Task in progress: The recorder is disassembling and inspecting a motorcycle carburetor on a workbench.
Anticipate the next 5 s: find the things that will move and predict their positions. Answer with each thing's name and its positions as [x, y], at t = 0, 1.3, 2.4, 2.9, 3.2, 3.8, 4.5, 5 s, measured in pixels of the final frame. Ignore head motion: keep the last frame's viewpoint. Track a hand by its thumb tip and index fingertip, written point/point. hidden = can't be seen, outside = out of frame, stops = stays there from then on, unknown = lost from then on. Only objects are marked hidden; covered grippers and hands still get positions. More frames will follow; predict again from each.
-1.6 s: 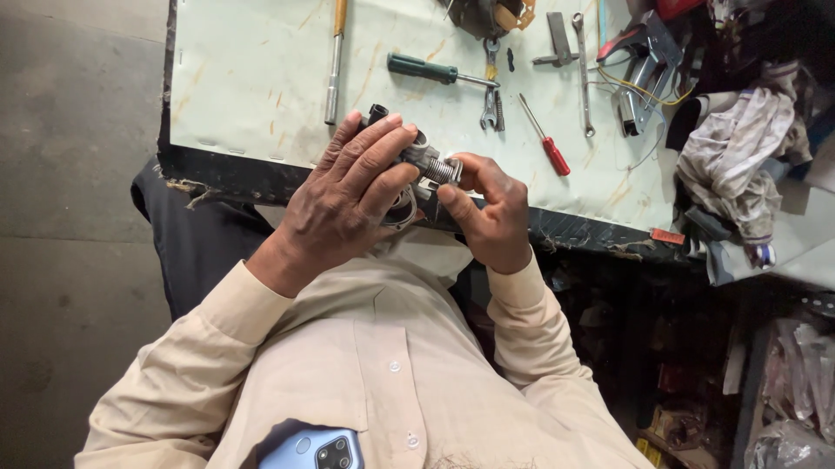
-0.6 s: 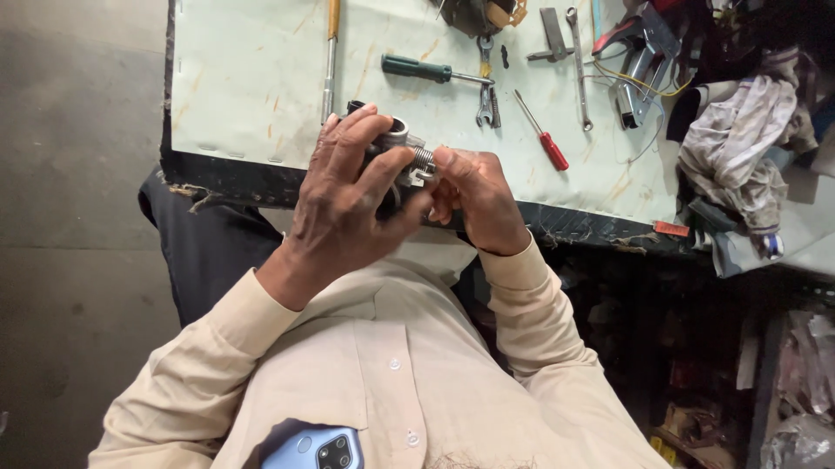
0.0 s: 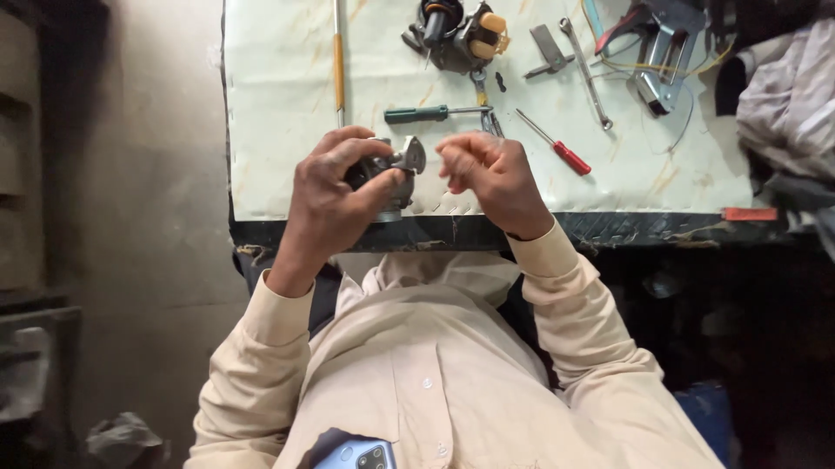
grey metal carburetor body: [381, 176] [376, 182] [362, 184] [374, 219] [379, 215] [382, 204] [375, 194] [391, 226]
throttle pulley with coil spring: [410, 155] [409, 166] [407, 189] [430, 232] [428, 232] [434, 214] [432, 200] [442, 230]
left hand: [396, 179]/[386, 152] [384, 176]/[387, 152] [367, 188]/[361, 149] [393, 255]/[341, 170] [398, 254]/[344, 170] [408, 237]/[357, 154] [401, 223]/[355, 147] [424, 258]/[350, 176]
right hand: [448, 152]/[439, 156] [415, 187]/[405, 135] [407, 213]/[411, 164] [415, 253]/[434, 214] [416, 260]/[434, 213] [423, 233]/[439, 192] [425, 219]/[435, 183] [441, 242]/[435, 220]

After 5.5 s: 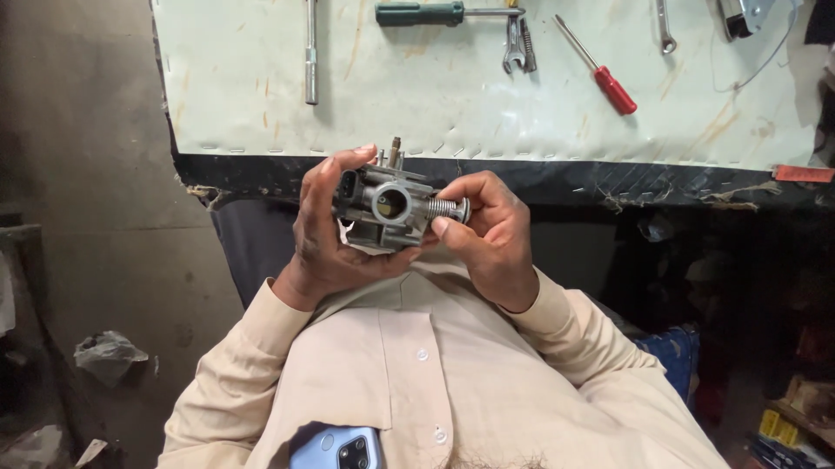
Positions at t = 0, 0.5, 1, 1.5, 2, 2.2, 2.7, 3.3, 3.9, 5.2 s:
grey metal carburetor body: [384, 206] [382, 203] [355, 184] [340, 173] [350, 173] [356, 179] [362, 183] [354, 178] [349, 160] [331, 127]
throttle pulley with coil spring: [453, 210] [453, 214] [459, 209] [457, 194] [454, 166] [446, 167] [443, 167] [430, 170] [427, 149] [442, 92]
left hand: [422, 244]/[333, 161] [419, 240]/[335, 156] [382, 242]/[294, 118] [322, 185]/[299, 92] [347, 194]/[310, 96] [375, 214]/[312, 96] [404, 229]/[318, 112] [400, 226]/[316, 110] [390, 206]/[308, 83] [370, 116]/[372, 62]
right hand: [441, 222]/[443, 199] [440, 227]/[446, 201] [449, 221]/[451, 200] [449, 200]/[444, 183] [441, 174]/[443, 155] [433, 177]/[440, 155] [432, 172]/[433, 155] [429, 195]/[423, 146] [425, 177]/[421, 124] [463, 87]/[435, 58]

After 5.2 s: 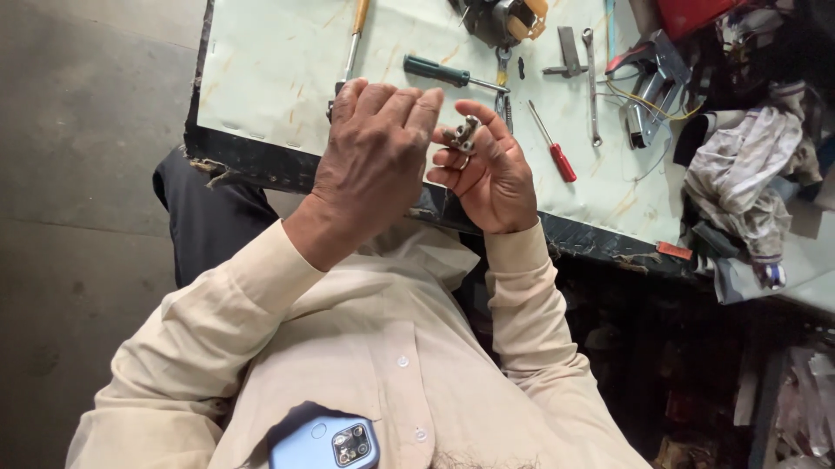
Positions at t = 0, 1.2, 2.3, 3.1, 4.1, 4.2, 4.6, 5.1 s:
grey metal carburetor body: [378, 137] [400, 126] [393, 119] [396, 120] [394, 131] [396, 130] [399, 134] [403, 135]
throttle pulley with coil spring: [463, 134] [444, 119] [429, 114] [425, 110] [430, 143] [430, 144] [428, 137] [435, 123]
left hand: [414, 136]/[430, 96] [409, 136]/[414, 109] [410, 132]/[414, 111] [415, 147]/[409, 102] [429, 160]/[413, 124] [429, 160]/[413, 125] [430, 158]/[412, 118] [421, 154]/[413, 111]
right hand: [485, 132]/[460, 109] [457, 135]/[452, 95] [436, 141]/[437, 91] [430, 131]/[429, 96] [440, 120]/[442, 150] [438, 124]/[441, 149] [442, 114]/[443, 147] [434, 132]/[438, 118]

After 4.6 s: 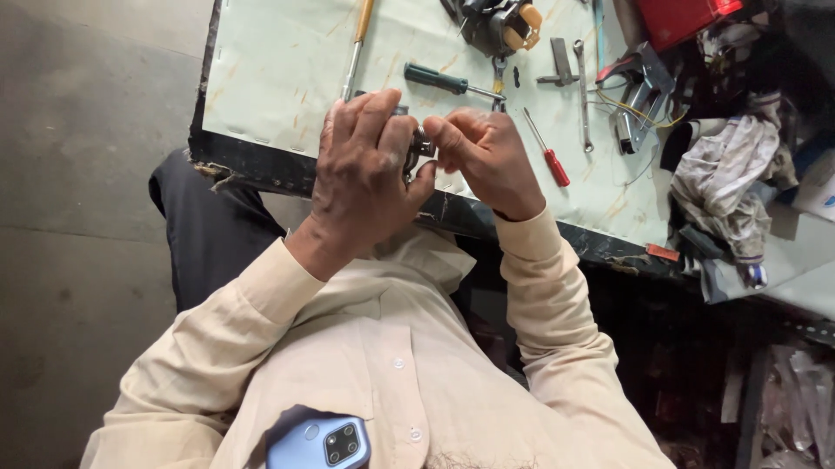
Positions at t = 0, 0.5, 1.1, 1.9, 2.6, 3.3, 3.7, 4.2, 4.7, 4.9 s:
grey metal carburetor body: [394, 141] [398, 141] [394, 143] [400, 143] [405, 145] [401, 138] [402, 139] [401, 139] [398, 140] [406, 158]
throttle pulley with coil spring: [423, 143] [429, 130] [422, 136] [425, 136] [427, 136] [430, 127] [427, 127] [428, 125] [423, 125] [434, 130]
right hand: [436, 121]/[437, 153] [429, 138]/[432, 125] [428, 123]/[431, 140] [432, 112]/[434, 154] [455, 135]/[440, 130] [444, 147]/[435, 127] [437, 141]/[431, 109] [427, 131]/[431, 133] [444, 132]/[429, 119] [448, 158]/[447, 119]

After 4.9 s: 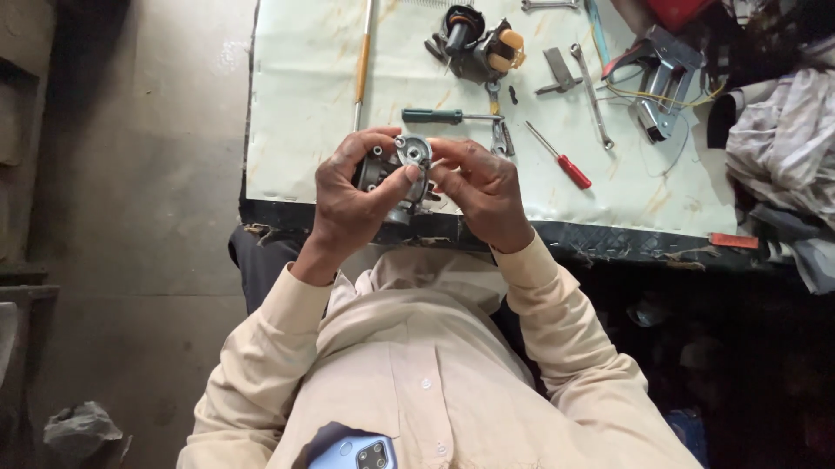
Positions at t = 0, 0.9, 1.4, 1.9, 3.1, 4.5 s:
grey metal carburetor body: [391, 182] [407, 193] [411, 191] [419, 200] [429, 177] [442, 153]
throttle pulley with coil spring: [414, 154] [418, 170] [423, 168] [424, 173] [431, 157] [455, 125]
carburetor part with tan floats: [493, 51] [493, 51] [493, 51] [493, 51] outside outside
left hand: [411, 171]/[397, 150] [411, 184]/[409, 144] [423, 187]/[412, 148] [419, 185]/[413, 149] [424, 172]/[420, 125] [452, 142]/[441, 96]
right hand: [431, 175]/[426, 142] [421, 214]/[437, 156] [428, 213]/[445, 155] [554, 152]/[562, 136] outside [491, 91]/[487, 79]

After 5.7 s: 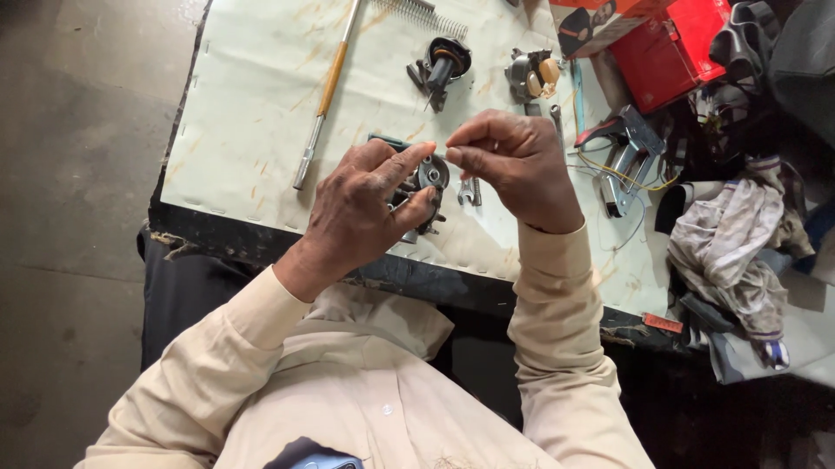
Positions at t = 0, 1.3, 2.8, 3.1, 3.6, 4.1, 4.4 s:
small metal nut: [447, 151] [429, 170] stops
right hand: [450, 157]/[450, 149] [438, 181]/[432, 166] stops

